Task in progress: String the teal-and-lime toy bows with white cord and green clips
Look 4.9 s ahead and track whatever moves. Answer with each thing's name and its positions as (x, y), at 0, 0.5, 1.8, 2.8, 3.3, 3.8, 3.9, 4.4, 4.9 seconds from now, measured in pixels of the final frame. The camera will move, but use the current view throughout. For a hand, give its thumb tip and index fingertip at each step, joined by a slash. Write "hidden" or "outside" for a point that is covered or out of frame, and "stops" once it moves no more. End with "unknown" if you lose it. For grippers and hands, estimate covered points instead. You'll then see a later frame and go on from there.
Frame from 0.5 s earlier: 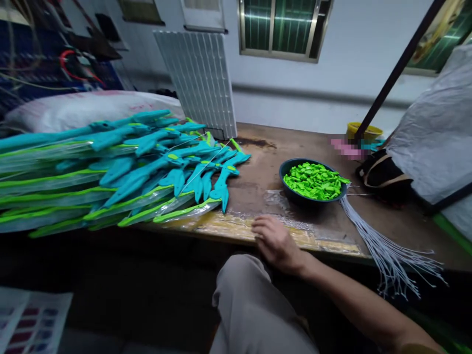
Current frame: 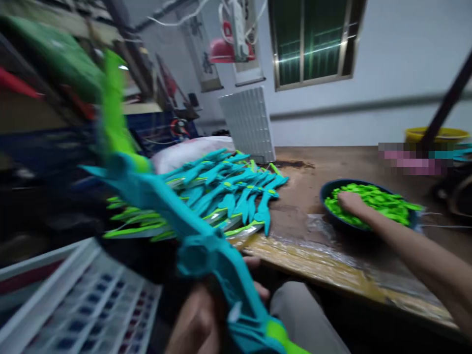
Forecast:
teal-and-lime toy bow: (206, 251) (228, 270) (266, 339) (271, 332) (273, 306) (269, 285) (268, 279) (275, 294) (286, 309)
green plastic clip: hidden hidden (268, 349) (275, 341) (266, 314) (268, 290) (268, 283) hidden hidden
green plastic clip: hidden hidden hidden hidden hidden hidden hidden (306, 242) (290, 292)
left hand: (206, 288)/(229, 257) (236, 276)/(240, 265) (269, 352)/(273, 306) (278, 335)/(271, 307) (244, 292)/(278, 285) unknown

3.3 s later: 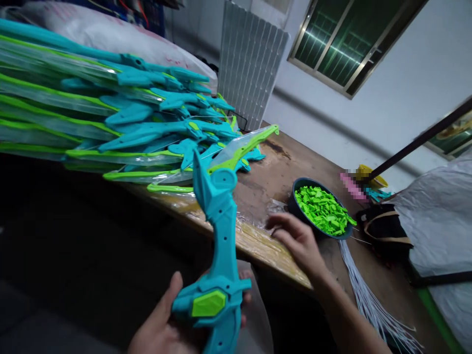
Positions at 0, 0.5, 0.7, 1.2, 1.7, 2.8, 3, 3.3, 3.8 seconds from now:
teal-and-lime toy bow: (220, 295) (223, 270) (224, 262) (233, 285) (245, 305) (221, 330) (224, 328) (227, 345) (217, 342)
green plastic clip: (209, 304) (219, 276) (222, 268) hidden hidden hidden hidden hidden hidden
green plastic clip: hidden hidden hidden (290, 235) (257, 287) (232, 329) (236, 327) (241, 347) (230, 345)
right hand: (273, 225)/(266, 220) (294, 197)/(297, 194) (298, 194)/(301, 193) (298, 239)/(293, 239) (266, 328)/(248, 296) outside/(238, 332) outside/(238, 291) outside/(245, 318) outside/(238, 321)

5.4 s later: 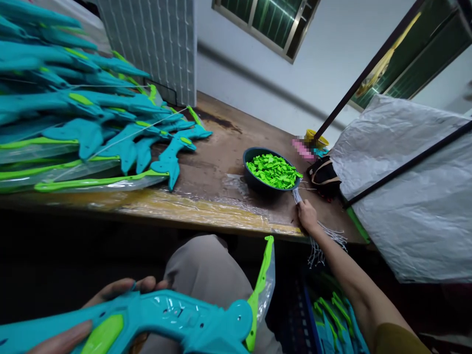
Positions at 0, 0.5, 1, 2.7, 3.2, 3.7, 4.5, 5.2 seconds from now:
teal-and-lime toy bow: hidden hidden (169, 317) hidden hidden (40, 350) outside outside
green plastic clip: hidden hidden (164, 331) hidden hidden outside outside outside
white cord: hidden hidden (303, 184) (275, 249) (236, 275) hidden hidden (239, 232)
right hand: (294, 208)/(298, 205) (291, 191)/(294, 187) (296, 184)/(300, 184) (288, 242)/(285, 239) (241, 291)/(234, 296) (235, 330)/(201, 328) (227, 292)/(219, 297) (237, 274)/(232, 243)

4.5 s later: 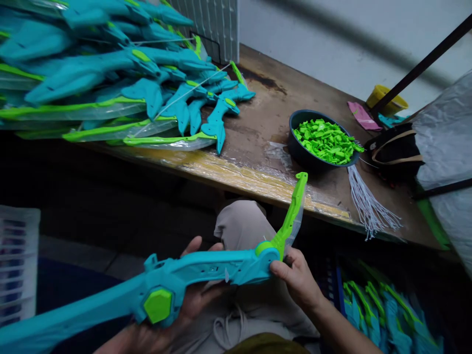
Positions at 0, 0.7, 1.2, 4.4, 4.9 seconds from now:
teal-and-lime toy bow: (159, 290) (121, 308) (126, 299) (208, 286) (239, 312)
green plastic clip: (158, 305) (126, 327) (127, 318) (206, 304) (237, 325)
white cord: hidden (289, 209) (295, 238) hidden hidden
left hand: outside/(188, 245) (247, 284)/(247, 257) (244, 290)/(244, 264) outside/(159, 259) (28, 301)/(87, 270)
right hand: (271, 262)/(262, 260) (288, 255)/(280, 218) (322, 241)/(322, 223) unknown

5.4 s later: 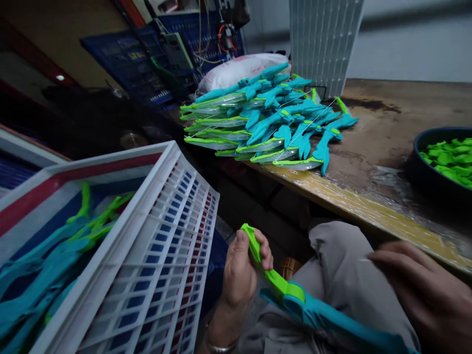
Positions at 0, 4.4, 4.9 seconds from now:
teal-and-lime toy bow: (372, 340) (345, 330) (299, 308)
white cord: hidden (275, 236) (394, 308)
left hand: (243, 228)/(261, 242) (260, 232)/(267, 226) (268, 235)/(268, 239)
right hand: (363, 263)/(350, 261) (278, 198)/(272, 212) (277, 240)/(271, 250)

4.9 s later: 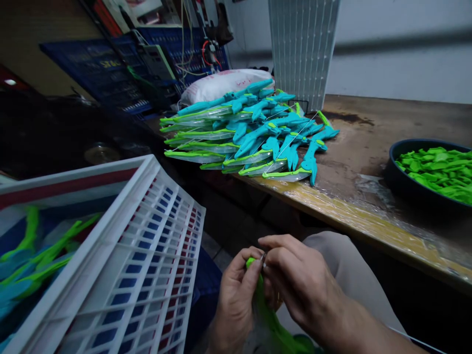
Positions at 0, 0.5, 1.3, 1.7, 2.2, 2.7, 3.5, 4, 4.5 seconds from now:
teal-and-lime toy bow: (302, 346) (298, 341) (295, 314) (292, 304) (307, 301) (309, 303) (307, 329) outside outside
white cord: (402, 334) (402, 331) (367, 291) (364, 282) (383, 289) (377, 287) (390, 310) (433, 347) (432, 353)
left hand: (263, 259)/(262, 262) (264, 261)/(270, 264) (264, 242)/(265, 260) (263, 238)/(264, 259) (282, 236)/(281, 251) (283, 235)/(280, 254) (276, 247)/(276, 263) (281, 251)/(281, 274) (277, 253)/(277, 275)
right hand: (273, 266)/(267, 278) (262, 254)/(271, 266) (272, 249)/(265, 255) (268, 243)/(266, 251) (282, 234)/(286, 240) (289, 239)/(283, 249) (279, 255)/(274, 261) (305, 273)/(301, 281) (297, 286)/(293, 278)

